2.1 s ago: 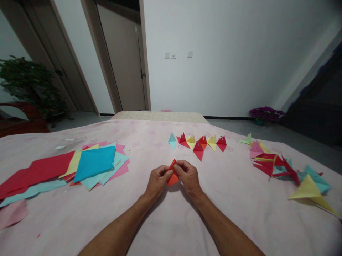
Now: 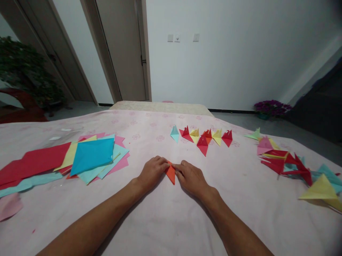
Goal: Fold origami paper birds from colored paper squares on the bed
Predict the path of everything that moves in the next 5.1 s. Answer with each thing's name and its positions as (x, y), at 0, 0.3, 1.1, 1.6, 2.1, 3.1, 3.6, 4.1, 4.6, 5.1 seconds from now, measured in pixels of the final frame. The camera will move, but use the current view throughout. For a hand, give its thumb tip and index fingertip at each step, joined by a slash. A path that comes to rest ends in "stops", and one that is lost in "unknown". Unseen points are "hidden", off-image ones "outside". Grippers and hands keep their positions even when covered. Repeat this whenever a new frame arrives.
orange origami paper: (170, 173) (171, 172) (171, 171) (171, 172) (169, 169) (169, 170) (169, 166) (169, 167) (167, 167) (166, 169)
left hand: (168, 169)/(171, 168) (167, 171)/(170, 169) (167, 171)/(170, 167) (168, 171)/(169, 167) (165, 165)/(162, 166) (172, 181)/(173, 163) (172, 183)/(173, 173) (170, 170)/(171, 164) (167, 162)/(163, 154) (163, 167)/(166, 165)
right hand: (177, 171)/(171, 167) (179, 172)/(170, 167) (176, 166)/(171, 162) (176, 164)/(172, 164) (175, 162)/(176, 164) (173, 165)/(176, 164) (174, 168)/(177, 164) unknown

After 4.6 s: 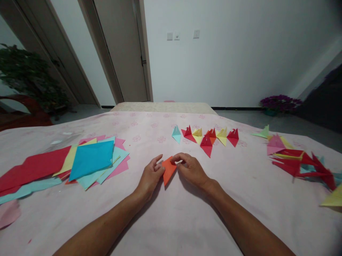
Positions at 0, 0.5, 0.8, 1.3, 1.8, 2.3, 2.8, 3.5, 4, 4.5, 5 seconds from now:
orange origami paper: (168, 171) (168, 173) (167, 174) (168, 172) (169, 172) (169, 173) (170, 173) (167, 172) (168, 172) (168, 160) (167, 159)
left hand: (168, 166)/(164, 156) (165, 171)/(167, 168) (164, 167)/(162, 170) (164, 168)/(164, 165) (170, 174)/(171, 167) (169, 177)/(173, 165) (166, 179)/(176, 170) (168, 197)/(174, 195) (166, 173)/(162, 171) (167, 164)/(166, 164) (166, 165)/(168, 165)
right hand: (179, 165)/(171, 163) (175, 174)/(169, 169) (173, 169)/(174, 171) (175, 168)/(176, 167) (173, 168)/(174, 168) (174, 167)/(172, 164) (175, 165)/(171, 163) (174, 166)/(171, 162) (173, 170)/(173, 160) (178, 162)/(180, 157) (176, 163)/(176, 163)

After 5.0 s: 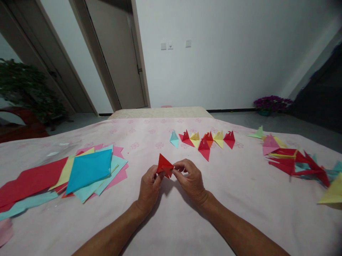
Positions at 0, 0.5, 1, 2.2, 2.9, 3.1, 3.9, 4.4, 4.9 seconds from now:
orange origami paper: (165, 166) (165, 166) (168, 166) (167, 171) (166, 172) (166, 173) (168, 175) (170, 179) (171, 178)
right hand: (174, 169)/(174, 169) (171, 170)/(173, 170) (173, 170)/(174, 171) (169, 170)/(170, 172) (169, 170)/(169, 173) (169, 170)/(169, 174) (170, 171)/(172, 175) (171, 167)/(173, 169) (172, 165)/(173, 166)

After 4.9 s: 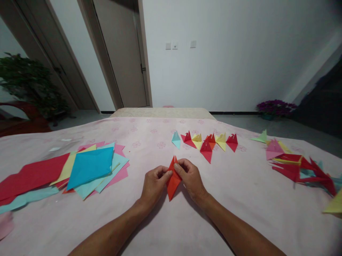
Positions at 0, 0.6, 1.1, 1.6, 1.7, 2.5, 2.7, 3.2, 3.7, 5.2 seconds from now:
orange origami paper: (173, 179) (169, 179) (170, 182) (170, 183) (170, 183) (171, 185) (171, 186) (171, 182) (170, 181) (169, 179)
left hand: (172, 171)/(173, 175) (167, 171)/(165, 167) (167, 175)/(173, 166) (169, 177)/(170, 164) (170, 177)/(170, 164) (170, 180)/(175, 167) (170, 183)/(176, 172) (177, 196)/(176, 173) (163, 181)/(170, 172) (164, 175)/(167, 174)
right hand: (174, 165)/(175, 167) (174, 171)/(172, 159) (171, 173)/(174, 172) (170, 176)/(170, 169) (171, 176)/(170, 168) (174, 172)/(174, 162) (174, 173)/(174, 162) (172, 185)/(175, 163) (179, 181)/(173, 175) (176, 176)/(176, 175)

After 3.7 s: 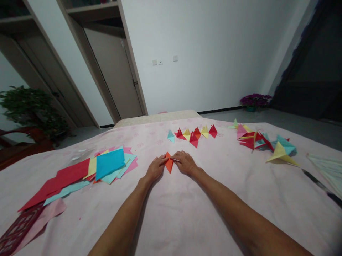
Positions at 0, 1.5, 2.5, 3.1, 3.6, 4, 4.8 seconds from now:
orange origami paper: (169, 163) (168, 162) (169, 163) (170, 164) (169, 162) (169, 161) (165, 148)
left hand: (164, 164)/(169, 158) (164, 160)/(166, 159) (166, 160)/(171, 154) (173, 162)/(172, 154) (167, 159)/(166, 151) (167, 158)/(163, 158) (166, 151)/(165, 151)
right hand: (175, 161)/(170, 159) (173, 159)/(173, 159) (171, 157)/(174, 158) (172, 156)/(174, 158) (173, 158)/(174, 158) (173, 158)/(174, 158) (171, 158)/(169, 152)

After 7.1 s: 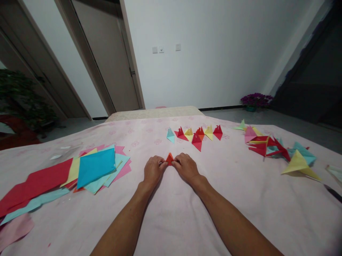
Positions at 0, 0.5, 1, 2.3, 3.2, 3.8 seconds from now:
left hand: (166, 163)/(165, 164) (167, 161)/(164, 162) (168, 161)/(170, 156) (171, 162)/(171, 153) (171, 169)/(169, 159) (172, 175)/(169, 156)
right hand: (174, 162)/(175, 164) (174, 161)/(177, 162) (174, 161)/(173, 161) (174, 160)/(171, 157) (174, 166)/(173, 162) (176, 167)/(170, 162)

